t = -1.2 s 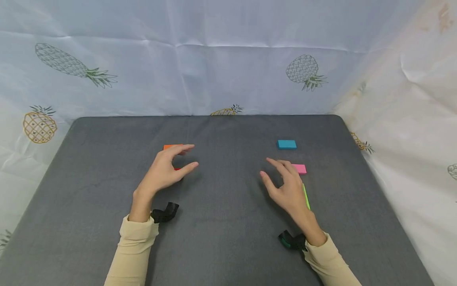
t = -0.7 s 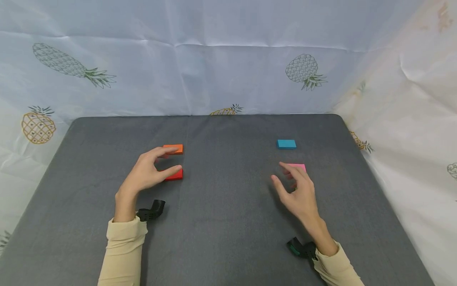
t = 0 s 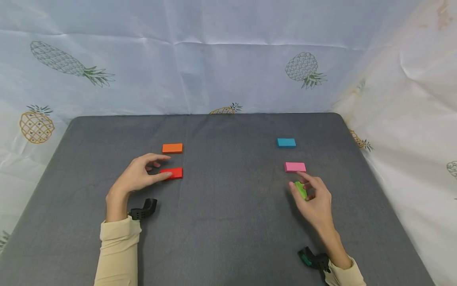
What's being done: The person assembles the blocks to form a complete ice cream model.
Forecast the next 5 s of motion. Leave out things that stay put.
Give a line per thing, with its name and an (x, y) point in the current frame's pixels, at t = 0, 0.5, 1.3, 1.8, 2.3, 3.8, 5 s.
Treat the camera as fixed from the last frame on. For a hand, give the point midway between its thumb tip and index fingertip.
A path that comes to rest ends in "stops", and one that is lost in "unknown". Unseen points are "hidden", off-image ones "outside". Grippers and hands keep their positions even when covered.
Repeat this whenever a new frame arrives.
red block: (172, 173) (172, 173) (171, 173) (177, 168) (198, 165) (232, 167) (233, 169)
lime green block: (302, 193) (302, 193) (301, 194) (298, 193) (283, 190) (240, 189) (239, 189)
left hand: (166, 168) (169, 173) (166, 177) (173, 173) (194, 168) (230, 170) (229, 171)
right hand: (296, 181) (300, 187) (301, 192) (298, 191) (283, 189) (238, 187) (235, 187)

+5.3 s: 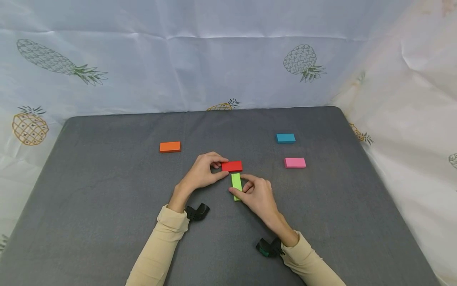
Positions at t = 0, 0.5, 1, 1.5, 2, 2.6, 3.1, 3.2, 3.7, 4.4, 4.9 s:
left hand: (228, 168) (228, 169) (229, 170) (230, 170) (229, 170) (229, 170) (230, 171) (230, 171) (230, 170) (229, 170) (219, 162)
right hand: (233, 184) (233, 184) (232, 183) (232, 183) (232, 183) (236, 180) (240, 164) (241, 164) (238, 167) stops

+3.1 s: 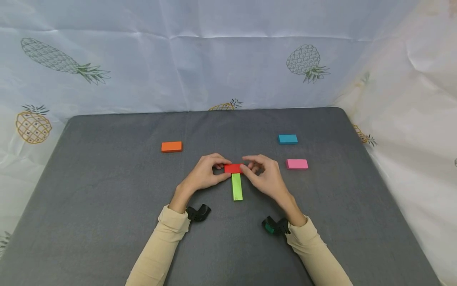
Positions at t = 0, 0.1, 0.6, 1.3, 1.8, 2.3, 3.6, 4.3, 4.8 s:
orange block: (171, 146) (171, 146) (171, 146) (171, 146) (171, 146) (171, 146) (172, 146) (200, 149) (219, 156)
left hand: (231, 171) (231, 171) (231, 171) (231, 171) (220, 162) (188, 148) (166, 146) (196, 150) (217, 157)

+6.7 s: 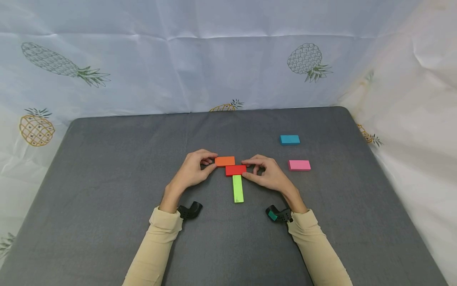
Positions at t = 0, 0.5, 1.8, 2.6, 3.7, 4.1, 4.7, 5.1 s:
orange block: (225, 161) (228, 161) (234, 161) stops
left hand: (216, 162) (220, 162) (226, 161) stops
right hand: (243, 171) (243, 171) (244, 172) (245, 172) (277, 161) (300, 162) (305, 163) (306, 165)

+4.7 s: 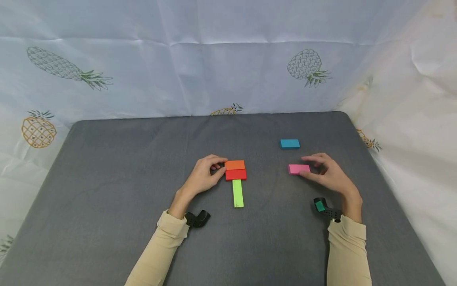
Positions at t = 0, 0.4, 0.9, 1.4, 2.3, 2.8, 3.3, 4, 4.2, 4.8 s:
pink block: (298, 169) (298, 169) (298, 169) (299, 169) (298, 166) (285, 159) (267, 150) (246, 151) (245, 152) (242, 155)
right hand: (305, 168) (305, 170) (305, 170) (304, 171) (302, 169) (288, 161) (269, 153) (248, 153) (247, 154) (244, 156)

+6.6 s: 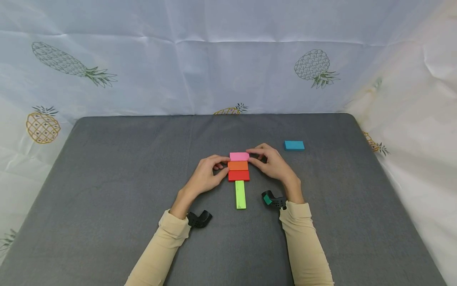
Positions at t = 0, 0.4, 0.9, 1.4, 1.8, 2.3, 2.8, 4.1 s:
left hand: (229, 166) (229, 165) (229, 165) (229, 163) (230, 160) stops
right hand: (248, 157) (247, 157) (246, 157) (245, 157) (245, 157) (246, 157) (250, 154) (294, 143)

